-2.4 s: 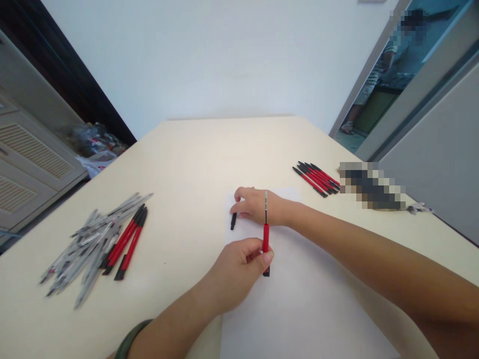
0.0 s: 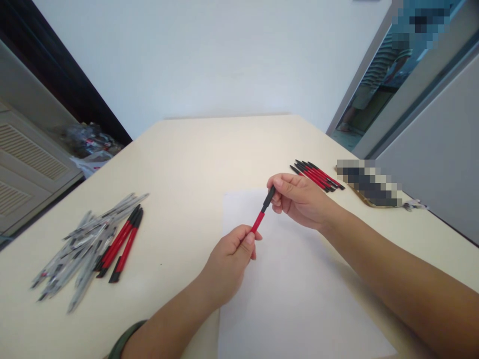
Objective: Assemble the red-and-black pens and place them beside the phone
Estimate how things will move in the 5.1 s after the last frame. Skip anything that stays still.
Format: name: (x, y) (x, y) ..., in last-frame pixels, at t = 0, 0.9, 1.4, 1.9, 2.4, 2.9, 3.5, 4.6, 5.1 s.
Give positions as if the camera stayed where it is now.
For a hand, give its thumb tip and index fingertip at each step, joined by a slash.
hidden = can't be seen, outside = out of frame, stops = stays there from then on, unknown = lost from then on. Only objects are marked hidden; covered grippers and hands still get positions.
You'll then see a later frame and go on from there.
red pen barrel with black clicker: (255, 225) (254, 221) (254, 221) (249, 225) (247, 229) (250, 232) (250, 232) (245, 245) (246, 240)
black pen tip section: (269, 197) (270, 198) (270, 198) (267, 201) (264, 207) (262, 212) (261, 214) stops
left hand: (254, 234)/(261, 243) (249, 226)/(256, 242) (249, 226)/(256, 241) (256, 230)/(251, 235) (254, 233)/(248, 240) (256, 233)/(254, 245) (259, 234)/(255, 243) (251, 227)/(257, 241) (250, 227)/(257, 241)
right hand: (275, 182)/(270, 188) (276, 193)/(270, 194) (275, 194)/(270, 193) (269, 200)/(267, 200) (264, 207)/(264, 207) (262, 210)/(263, 211) (261, 214)/(262, 213) stops

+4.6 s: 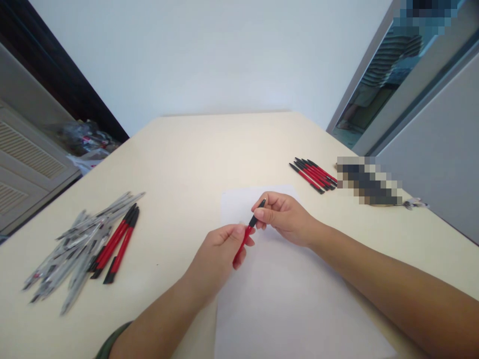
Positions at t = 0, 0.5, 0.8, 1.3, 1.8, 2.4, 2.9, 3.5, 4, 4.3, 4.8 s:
red pen barrel with black clicker: (242, 245) (243, 241) (245, 235) (241, 260) (237, 262) (301, 180) (302, 173) (313, 174) (313, 174) (311, 171) (275, 174)
black pen tip section: (257, 214) (257, 216) (256, 218) (256, 218) (248, 205) (268, 186) (280, 199) (278, 202) (278, 204) (280, 202) (257, 181)
left hand: (249, 227)/(254, 241) (248, 227)/(254, 241) (252, 234)/(249, 243) (255, 241)/(255, 259) (245, 223)/(249, 242) (258, 243)/(261, 252) (259, 245)/(262, 256) (260, 264)/(256, 236) unknown
right hand: (258, 212)/(258, 213) (256, 214)/(260, 215) (253, 214)/(262, 218) (253, 212)/(264, 219) (253, 230)/(238, 219) (310, 158)/(281, 180) (346, 153)/(302, 181) (352, 149)/(308, 180) (352, 148)/(313, 184) (338, 149)/(309, 183) (273, 160)/(263, 175)

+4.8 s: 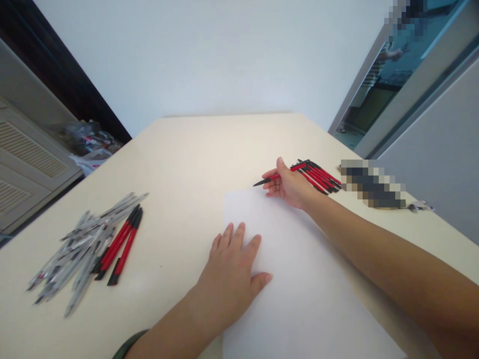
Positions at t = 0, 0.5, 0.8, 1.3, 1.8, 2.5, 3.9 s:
red pen barrel with black clicker: (279, 176) (278, 176) (277, 175) (277, 175) (277, 176) (301, 176) (319, 166)
black pen tip section: (260, 182) (258, 185) (258, 186) (258, 186) (258, 186) (290, 204) (284, 174)
right hand: (277, 162)/(267, 177) (262, 185)/(260, 187) (261, 186)/(259, 188) (260, 186)/(258, 188) (260, 184)/(259, 186) (299, 178)/(295, 175) (318, 163)/(312, 167)

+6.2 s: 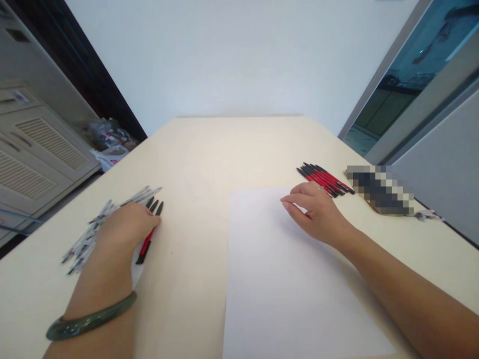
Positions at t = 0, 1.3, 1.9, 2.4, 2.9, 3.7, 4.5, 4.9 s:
red pen barrel with black clicker: (147, 240) (270, 256) (272, 249) (274, 244) (277, 246) (276, 240) (284, 248) (292, 253)
black pen tip section: (159, 209) (245, 220) (243, 218) stops
left hand: (160, 215)/(156, 225) (240, 213)/(248, 215) (238, 209)/(245, 213) (236, 209)/(242, 210) (237, 211)/(243, 211) (238, 210)/(243, 212) (238, 210)/(241, 212) (235, 207)/(238, 214)
right hand: (288, 206)/(283, 205) (268, 259)/(260, 265) (263, 258)/(274, 254) (265, 231)/(263, 252) (263, 241)/(268, 250) (263, 241)/(271, 241) (262, 239)/(269, 240) (265, 234)/(263, 244)

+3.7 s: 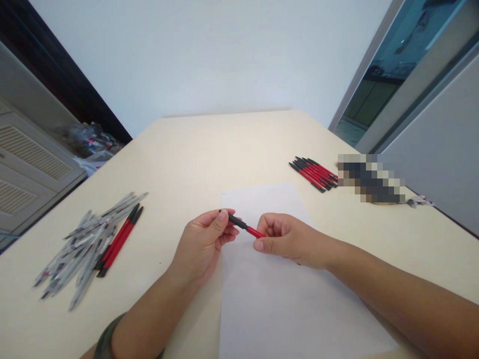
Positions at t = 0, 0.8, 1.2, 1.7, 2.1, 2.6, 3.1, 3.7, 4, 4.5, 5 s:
red pen barrel with black clicker: (269, 242) (278, 251) (287, 255) (288, 264) (288, 261) (289, 242) (286, 256) (291, 266) (287, 267) (284, 276) (294, 237)
black pen tip section: (235, 219) (234, 220) (232, 218) (231, 215) (214, 210) (233, 216) (233, 222) stops
thin ink refill: hidden (251, 231) (252, 230) (250, 231) (254, 220) (262, 204) (253, 218) (252, 227) (254, 214) (252, 221) (278, 191)
small metal spring: hidden hidden hidden hidden (246, 210) (256, 194) (245, 208) (232, 212) (243, 222) (245, 222) (247, 221)
left hand: (228, 212)/(234, 214) (228, 212)/(232, 214) (224, 209)/(229, 216) (229, 213)/(230, 209) (215, 206)/(216, 200) (238, 219)/(232, 218) (245, 225)/(247, 221) (231, 215)/(234, 221) (242, 221)/(245, 226) (250, 228)/(250, 237) (248, 220)/(247, 226)
right hand: (256, 244)/(265, 243) (255, 242)/(263, 241) (259, 236)/(257, 246) (256, 237)/(255, 251) (261, 227)/(258, 240) (267, 211)/(263, 223) (261, 224)/(258, 237) (264, 240)/(255, 245) (257, 227)/(259, 237) (253, 233)/(257, 244) (278, 201)/(280, 213)

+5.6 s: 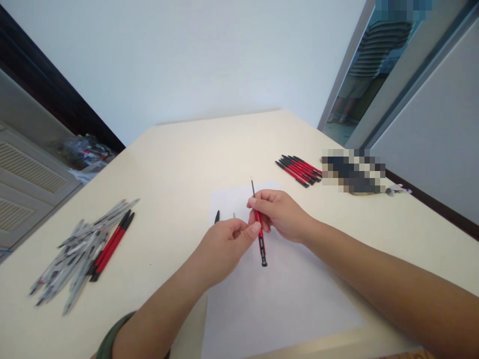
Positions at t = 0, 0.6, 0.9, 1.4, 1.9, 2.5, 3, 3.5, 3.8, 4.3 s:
red pen barrel with black clicker: (261, 239) (259, 282) (260, 277) (243, 237) (276, 212) (276, 212) (276, 212) (276, 212) (277, 212) (244, 225)
thin ink refill: (254, 192) (255, 202) (245, 212) (247, 221) (247, 221) (247, 221) (247, 221) (247, 221) (247, 221) hidden
left hand: (255, 226)/(250, 245) (263, 263)/(253, 286) (261, 259)/(251, 281) (243, 227)/(244, 243) (253, 259)/(245, 263) (251, 258)/(245, 264) (251, 270)/(247, 262) (251, 268)/(247, 262) (252, 269)/(247, 261) (247, 234)/(241, 219)
right hand: (250, 203)/(253, 211) (250, 198)/(259, 214) (242, 215)/(255, 224) (240, 219)/(248, 229) (271, 200)/(280, 207) (288, 183)/(297, 192) (290, 190)/(298, 197) (274, 195)/(288, 204) (270, 208)/(281, 212) (239, 221)/(248, 230)

